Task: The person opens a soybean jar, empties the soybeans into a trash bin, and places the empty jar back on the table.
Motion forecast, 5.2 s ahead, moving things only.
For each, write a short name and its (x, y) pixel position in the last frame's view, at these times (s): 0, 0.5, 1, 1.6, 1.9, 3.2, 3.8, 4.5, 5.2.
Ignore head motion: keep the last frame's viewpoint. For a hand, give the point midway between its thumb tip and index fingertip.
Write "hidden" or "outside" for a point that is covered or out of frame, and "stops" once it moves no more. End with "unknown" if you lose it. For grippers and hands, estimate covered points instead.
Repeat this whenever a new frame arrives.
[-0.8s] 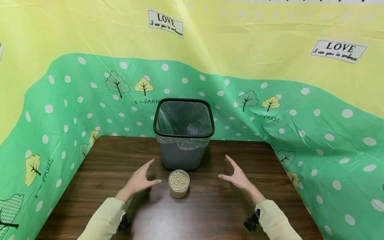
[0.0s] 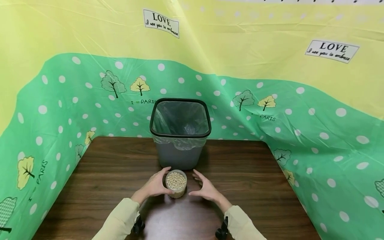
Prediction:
clear plastic soybean jar: (176, 186) (176, 186) (176, 185) (182, 177) (183, 173) (187, 174) stops
round translucent jar lid: (176, 180) (176, 181) (176, 181) (179, 171) (180, 168) (183, 168) (184, 167) stops
left hand: (178, 180) (178, 183) (178, 183) (181, 174) (181, 171) (185, 169) stops
right hand: (197, 182) (186, 184) (183, 185) (189, 175) (189, 172) (192, 172) (192, 171) (196, 171) (195, 170)

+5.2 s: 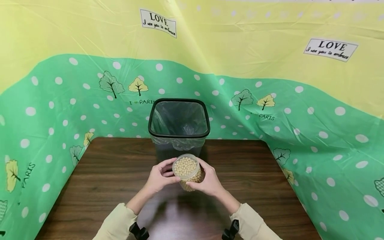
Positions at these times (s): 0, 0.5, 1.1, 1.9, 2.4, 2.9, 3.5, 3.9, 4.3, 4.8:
round translucent jar lid: (185, 167) (186, 167) (185, 167) (188, 166) (189, 167) (188, 171) (186, 175) (187, 171) stops

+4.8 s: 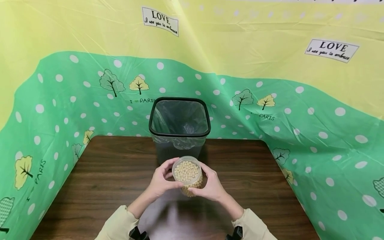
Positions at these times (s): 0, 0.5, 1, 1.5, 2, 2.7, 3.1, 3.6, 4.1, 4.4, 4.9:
clear plastic soybean jar: (188, 177) (189, 178) (193, 177) (198, 177) (200, 177) (203, 175) (204, 175) (208, 173) (211, 170) (217, 156) (228, 122)
round translucent jar lid: (187, 171) (186, 167) (169, 162) (150, 170) (142, 179) (141, 184) stops
left hand: (188, 172) (186, 168) (170, 164) (151, 172) (143, 179) (143, 186) (141, 188) (152, 145) (162, 126) stops
right hand: (196, 176) (196, 176) (201, 176) (206, 176) (208, 176) (212, 173) (213, 173) (217, 171) (220, 168) (227, 154) (237, 119)

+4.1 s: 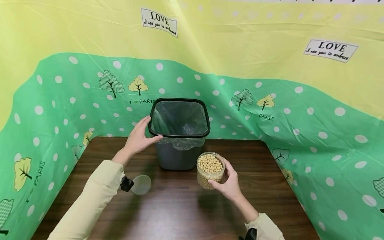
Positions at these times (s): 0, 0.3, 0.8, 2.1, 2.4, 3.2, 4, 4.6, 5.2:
clear plastic soybean jar: (211, 170) (217, 156) (227, 122) (214, 113) (214, 112) (212, 109) (210, 108) (209, 107) (207, 105)
right hand: (220, 169) (227, 154) (236, 119) (222, 113) (222, 113) (220, 110) (218, 107) (218, 107) (216, 105)

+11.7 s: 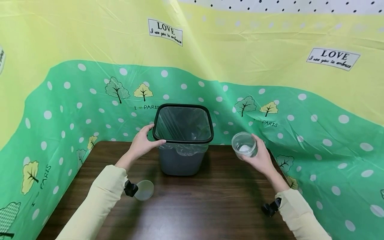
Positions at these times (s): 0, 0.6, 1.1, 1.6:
clear plastic soybean jar: (244, 145) (238, 173) (230, 181) (230, 184)
right hand: (253, 145) (246, 171) (238, 180) (238, 184)

